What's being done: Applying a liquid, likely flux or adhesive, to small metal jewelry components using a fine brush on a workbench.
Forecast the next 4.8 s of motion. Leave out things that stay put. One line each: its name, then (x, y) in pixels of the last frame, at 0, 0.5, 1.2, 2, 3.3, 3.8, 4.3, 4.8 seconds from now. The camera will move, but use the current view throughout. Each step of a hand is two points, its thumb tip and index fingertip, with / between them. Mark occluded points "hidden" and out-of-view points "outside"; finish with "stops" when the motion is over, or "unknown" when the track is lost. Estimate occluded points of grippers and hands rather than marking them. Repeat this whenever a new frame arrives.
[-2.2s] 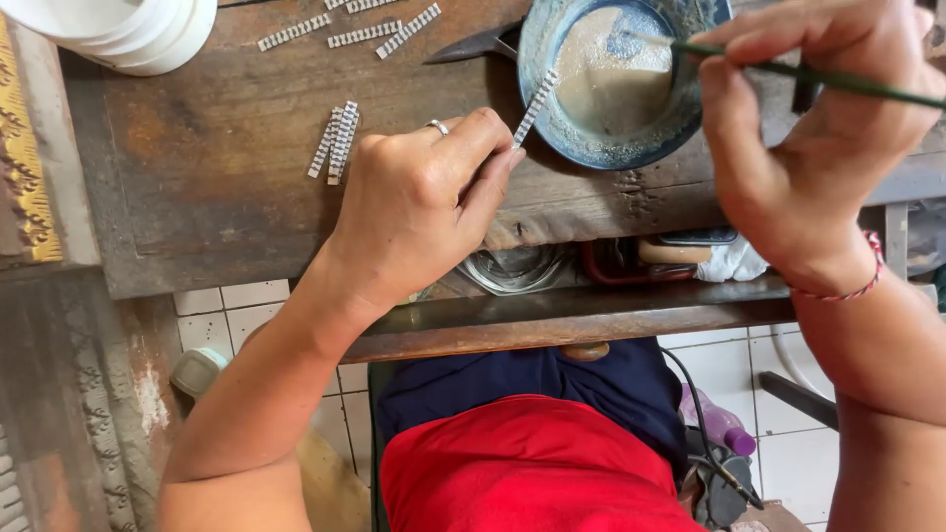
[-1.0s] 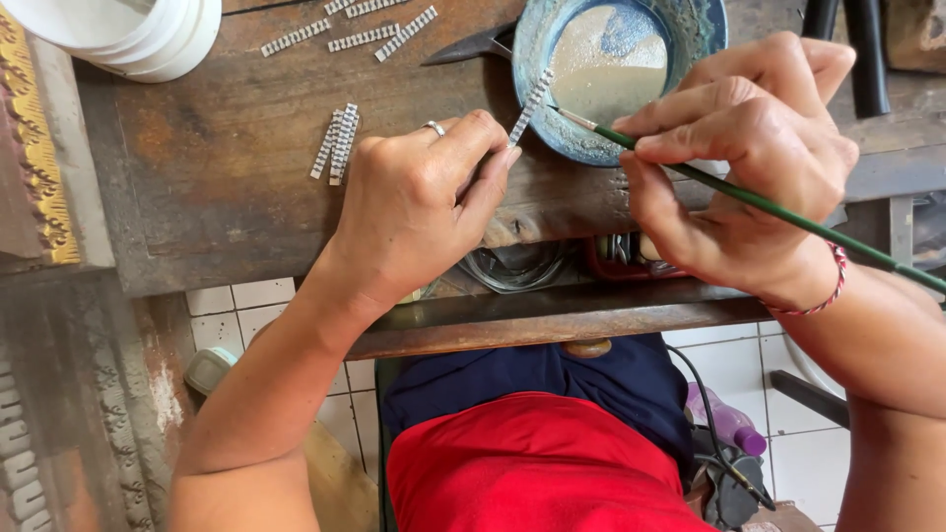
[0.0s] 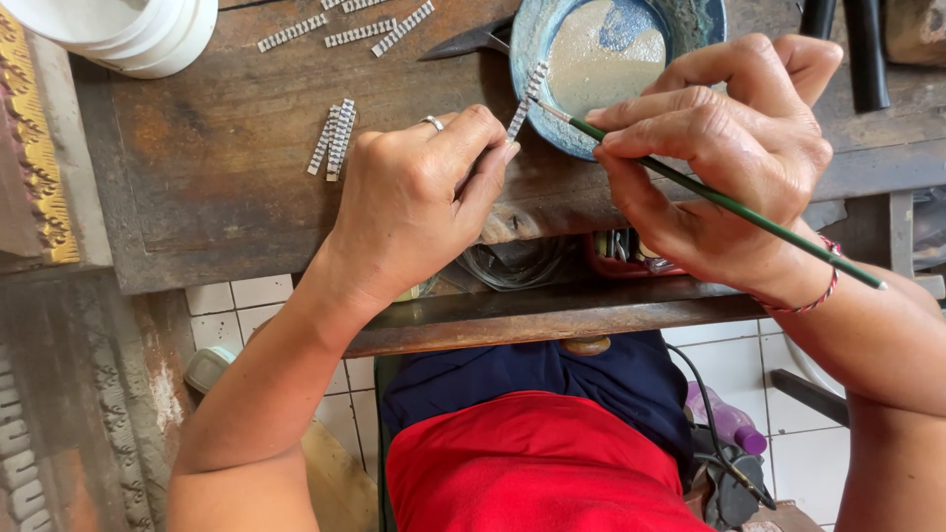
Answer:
thin green paintbrush: (705, 191) (707, 193) (713, 194) (712, 193) (712, 192) (712, 191) (736, 176) (781, 58)
right hand: (607, 123)/(613, 148) (606, 123)/(613, 148) (608, 132)/(615, 148) (613, 125)/(614, 147) (614, 126)/(616, 148) (612, 128)/(615, 147) (631, 125)/(647, 131) (696, 82)/(764, 13)

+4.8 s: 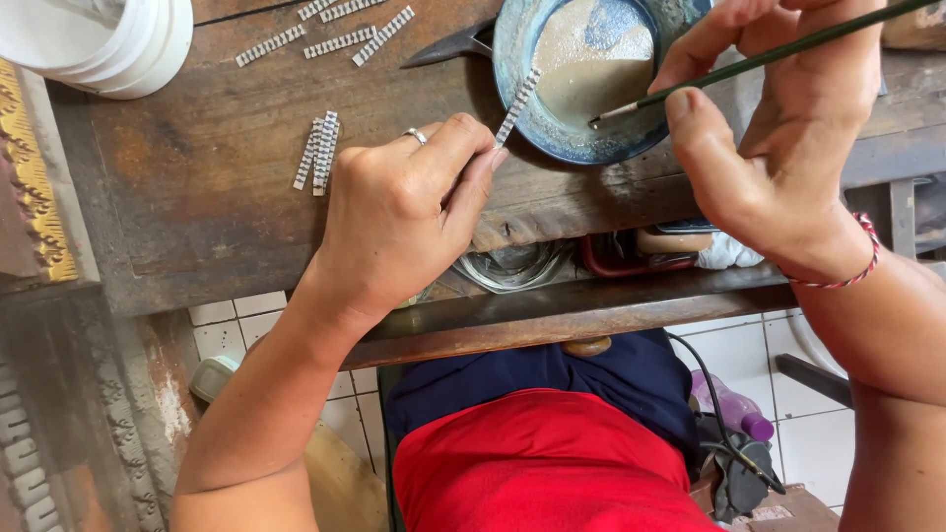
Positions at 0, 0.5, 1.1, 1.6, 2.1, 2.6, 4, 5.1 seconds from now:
thin green paintbrush: (770, 56) outside (799, 0) outside (806, 1) (800, 3) (783, 2) outside
right hand: (684, 82)/(751, 10) outside outside/(686, 6) outside (695, 4)/(700, 8) (692, 3)/(695, 8) outside/(690, 10) outside/(698, 4)

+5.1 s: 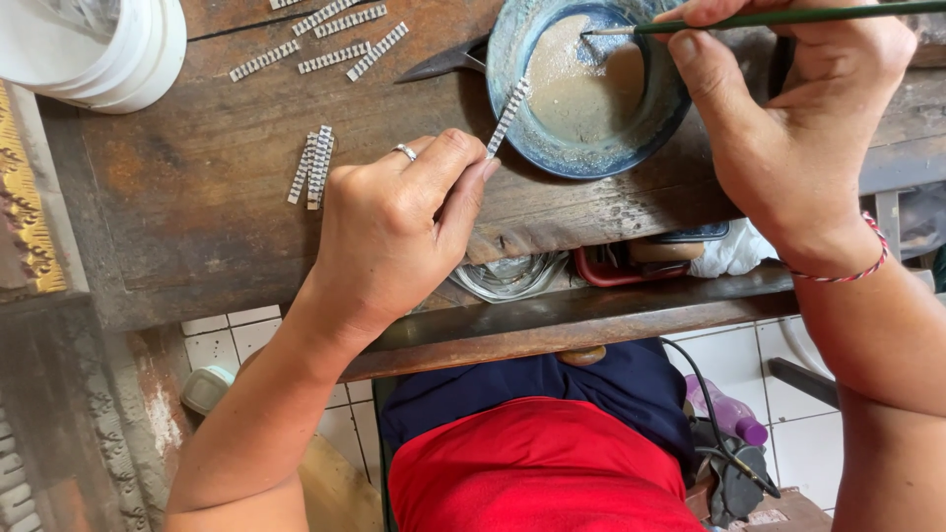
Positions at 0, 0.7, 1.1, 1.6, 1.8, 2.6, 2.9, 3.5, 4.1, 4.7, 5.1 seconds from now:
thin green paintbrush: (776, 18) (769, 28) (777, 18) (748, 78) (731, 192) (710, 199) (701, 199) (697, 197) (697, 196) (704, 196) (756, 120)
right hand: (684, 10)/(687, 27) (688, 24)/(698, 32) (683, 19)/(680, 30) (672, 81)/(713, 71) (625, 149)/(638, 168) (612, 144)/(605, 171) (604, 146)/(595, 170) (599, 144)/(591, 167) (601, 141)/(593, 165) (602, 142)/(597, 166) (657, 96)/(671, 105)

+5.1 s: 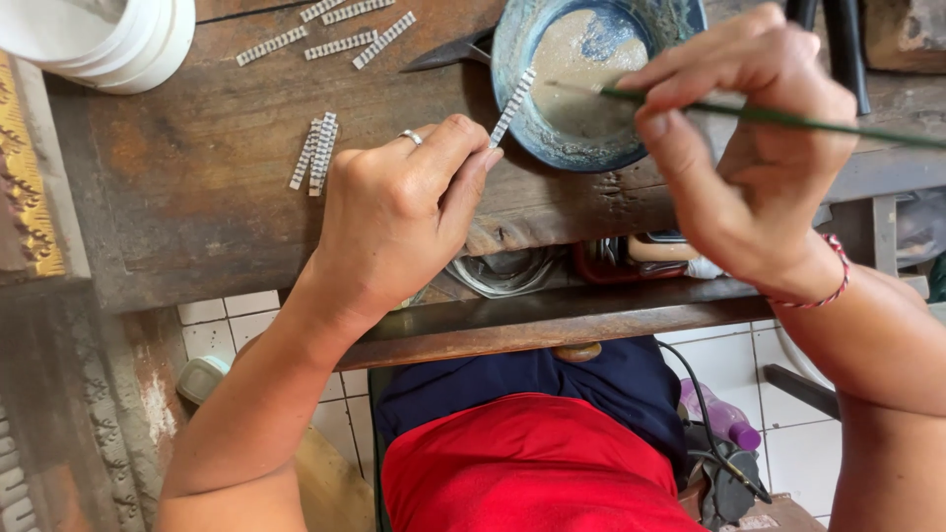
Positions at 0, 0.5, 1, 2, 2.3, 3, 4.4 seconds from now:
thin green paintbrush: (754, 114) (780, 11) (783, 20) (727, 176) (720, 174) (701, 184) (704, 187)
right hand: (657, 88)/(671, 98) (694, 4)/(702, 24) (687, 14)/(693, 36) (612, 130)/(620, 157) (609, 131)/(613, 158) (599, 137)/(594, 159) (595, 133)/(598, 158)

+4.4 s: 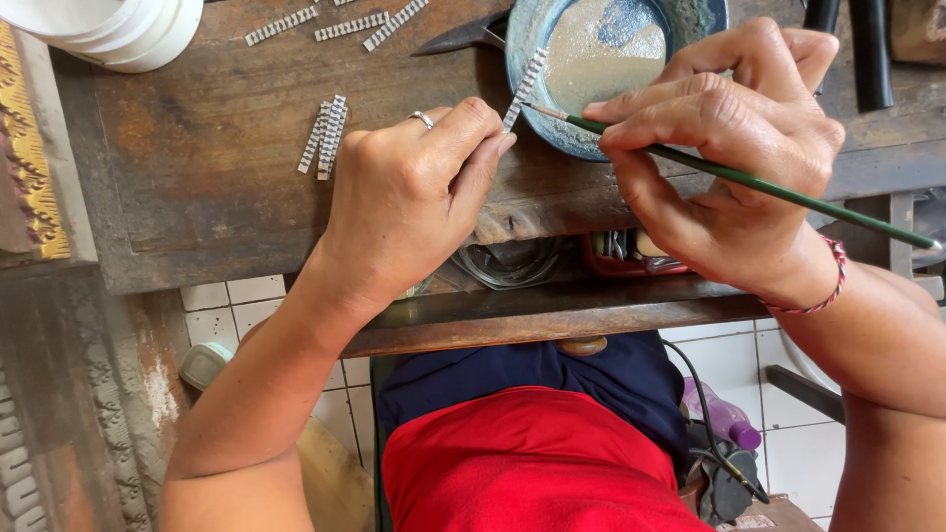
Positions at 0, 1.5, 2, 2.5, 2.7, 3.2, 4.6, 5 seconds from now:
thin green paintbrush: (724, 173) (797, 1) (795, 12) (716, 9) (760, 78) (739, 152) (728, 146) (724, 145)
right hand: (613, 116)/(615, 142) outside/(734, 18) (711, 1)/(725, 22) outside/(810, 6) (685, 70)/(720, 75) (633, 117)/(648, 143) (621, 107)/(628, 137) (614, 108)/(625, 133)

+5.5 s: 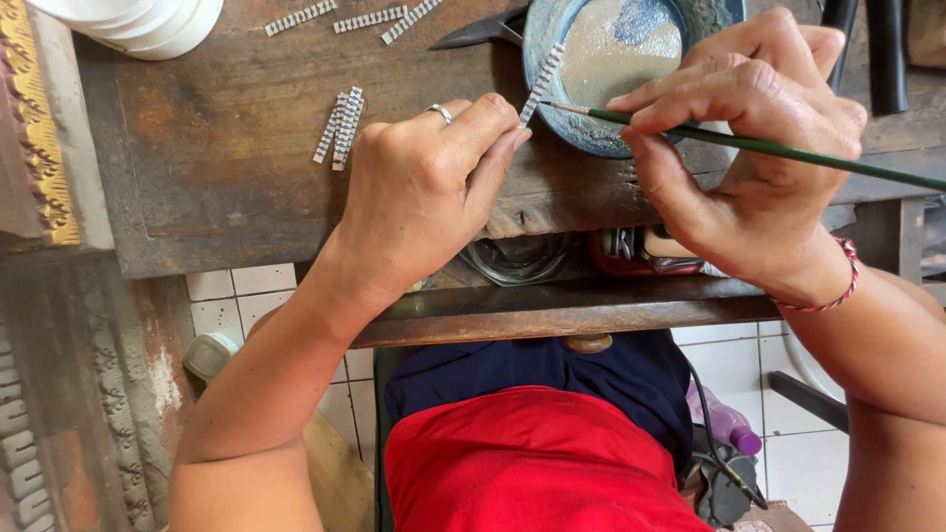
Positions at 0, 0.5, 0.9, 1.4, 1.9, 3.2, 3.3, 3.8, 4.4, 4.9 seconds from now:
thin green paintbrush: (741, 142) outside (807, 12) (815, 20) (774, 120) (767, 132) (767, 132) (764, 139) stops
right hand: (635, 104)/(646, 133) outside/(794, 8) (720, 2)/(730, 25) (737, 25)/(770, 23) (659, 97)/(671, 121) (653, 103)/(666, 127) (657, 104)/(672, 128) (655, 104)/(662, 134) stops

